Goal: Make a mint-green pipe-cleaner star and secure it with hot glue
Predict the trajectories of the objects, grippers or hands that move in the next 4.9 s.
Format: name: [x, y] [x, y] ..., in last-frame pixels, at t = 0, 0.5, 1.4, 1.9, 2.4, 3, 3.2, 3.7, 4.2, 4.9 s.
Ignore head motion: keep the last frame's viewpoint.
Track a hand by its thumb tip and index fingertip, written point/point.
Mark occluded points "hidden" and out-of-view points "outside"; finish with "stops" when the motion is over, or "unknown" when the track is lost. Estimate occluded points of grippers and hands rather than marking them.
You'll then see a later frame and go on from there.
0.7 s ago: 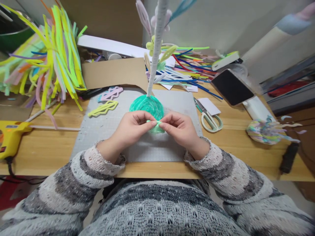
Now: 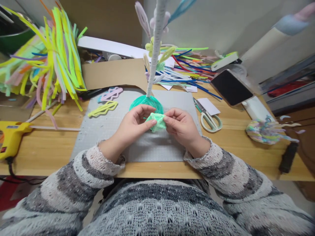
mint-green pipe-cleaner star: [157, 122] [154, 120] [157, 118] [156, 118] [154, 121] [150, 121] [152, 125] [152, 123] stops
left hand: [159, 121]/[155, 113] [160, 122]/[159, 117] [161, 124]/[155, 112] [162, 126]/[156, 112] [162, 122]/[156, 122] [157, 123]/[156, 122] [158, 129]/[158, 128] [160, 123]/[156, 122] stops
right hand: [163, 118]/[166, 119] [161, 121]/[164, 122] [165, 115]/[169, 118] [164, 115]/[168, 119] [160, 120]/[165, 124] [161, 128]/[158, 131] [161, 125]/[162, 128] [164, 127]/[159, 131] [160, 126]/[156, 122] [160, 124]/[161, 129]

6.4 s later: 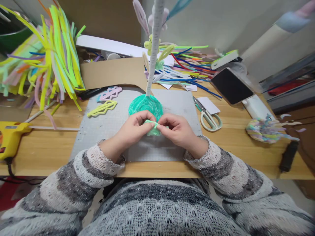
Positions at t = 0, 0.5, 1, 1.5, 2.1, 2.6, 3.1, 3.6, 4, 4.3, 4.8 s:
mint-green pipe-cleaner star: [153, 128] [151, 121] [151, 122] [153, 123] [152, 126] [150, 122] [152, 125] [152, 126] [152, 128] [151, 127] [150, 124]
left hand: [157, 125]/[155, 124] [158, 120]/[153, 117] [159, 121]/[156, 118] [158, 120]/[156, 119] [159, 124]/[155, 115] [159, 124]/[154, 118] [161, 130]/[155, 125] [159, 126]/[155, 121] [159, 129]/[156, 122] [159, 127]/[156, 122] [161, 127]/[153, 121]
right hand: [156, 126]/[160, 130] [159, 123]/[158, 122] [160, 127]/[157, 130] [166, 121]/[160, 122] [159, 128]/[154, 125] [161, 127]/[156, 128] [159, 128]/[162, 127] [166, 121]/[162, 118] [162, 125]/[160, 127] [160, 124]/[162, 127] [158, 124]/[161, 126]

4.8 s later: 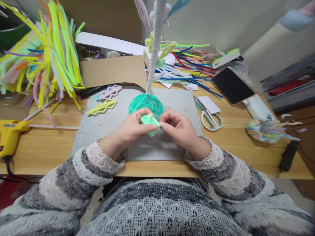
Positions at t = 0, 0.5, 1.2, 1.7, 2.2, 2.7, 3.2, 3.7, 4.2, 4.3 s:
mint-green pipe-cleaner star: [151, 123] [149, 120] [149, 119] [147, 120] [149, 125] [152, 130] [155, 140] [156, 143] [157, 142] [156, 139]
white-handled scissors: [207, 113] [207, 113] [207, 113] [205, 114] [216, 112] [207, 124] [167, 137] [167, 137] [182, 133] [193, 114]
left hand: [161, 126]/[153, 120] [159, 125]/[152, 118] [159, 124]/[150, 117] [156, 120]/[148, 113] [154, 119]/[145, 114] [155, 123]/[150, 116] [157, 133]/[156, 122] [159, 137]/[159, 124] [159, 137]/[158, 124] [159, 135]/[156, 122]
right hand: [158, 123]/[161, 126] [157, 125]/[158, 127] [156, 127]/[157, 126] [206, 114]/[209, 114] [218, 117]/[216, 115] [189, 149]/[191, 130] [164, 148]/[169, 137] [167, 140]/[174, 141] [172, 130]/[180, 135] [179, 120]/[188, 125]

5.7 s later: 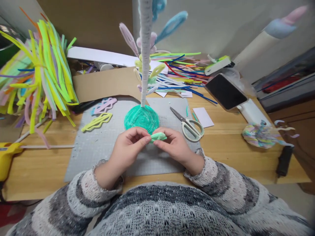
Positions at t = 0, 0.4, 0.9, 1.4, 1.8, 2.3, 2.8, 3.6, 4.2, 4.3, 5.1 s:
mint-green pipe-cleaner star: [158, 137] [159, 137] [158, 140] [156, 142] [155, 131] [156, 132] [151, 133] [148, 139] [150, 139] stops
left hand: [153, 136]/[149, 138] [154, 136]/[149, 141] [153, 140]/[150, 147] [154, 139]/[149, 144] [150, 134]/[147, 136] [153, 138]/[148, 139] [152, 135]/[148, 136] [155, 140]/[152, 139] [156, 141]/[150, 141] [157, 142]/[151, 142] [155, 140]/[148, 140]
right hand: [153, 142]/[153, 138] [153, 142]/[155, 139] [151, 144]/[154, 143] [158, 135]/[159, 133] [158, 132]/[156, 130] [156, 134]/[154, 135] [153, 137]/[152, 136] [153, 143]/[156, 140] [152, 143]/[160, 144] [153, 143]/[161, 145] [152, 140]/[155, 140]

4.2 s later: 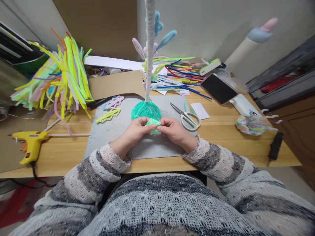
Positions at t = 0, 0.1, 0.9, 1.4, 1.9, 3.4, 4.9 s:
mint-green pipe-cleaner star: [154, 126] [154, 127] [155, 126] [157, 126] [157, 121] [158, 122] [154, 122]
left hand: [159, 126]/[154, 128] [159, 126]/[154, 128] [158, 126]/[152, 127] [157, 122]/[156, 118] [156, 122]/[154, 117] [158, 124]/[154, 126] [157, 123]/[158, 122]
right hand: [156, 129]/[162, 131] [156, 129]/[163, 131] [155, 125]/[158, 128] [158, 122]/[156, 125] [157, 123]/[158, 123] [159, 122]/[157, 124] [160, 121]/[160, 125]

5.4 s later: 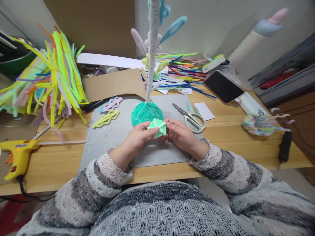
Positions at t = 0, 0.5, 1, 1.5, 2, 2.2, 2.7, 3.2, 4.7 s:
mint-green pipe-cleaner star: [157, 128] [156, 128] [158, 129] [157, 129] [157, 128] [155, 125] [158, 131] [157, 130] [168, 144]
white-handled scissors: [190, 117] [190, 117] [190, 117] [190, 117] [190, 117] [190, 117] [190, 117] [190, 117] [189, 131]
left hand: [162, 129]/[163, 128] [161, 128]/[162, 129] [162, 130]/[161, 130] [162, 129]/[162, 131] [161, 128]/[161, 128] [160, 127]/[160, 126] [159, 127]/[156, 128] [158, 125]/[154, 127] [164, 146]/[167, 143]
right hand: [164, 125]/[162, 129] [160, 128]/[163, 131] [161, 129]/[164, 131] [161, 131]/[163, 134] [162, 129]/[165, 133] [162, 129]/[161, 131] [160, 135]/[164, 137] [161, 131]/[165, 135] [178, 131]/[181, 134]

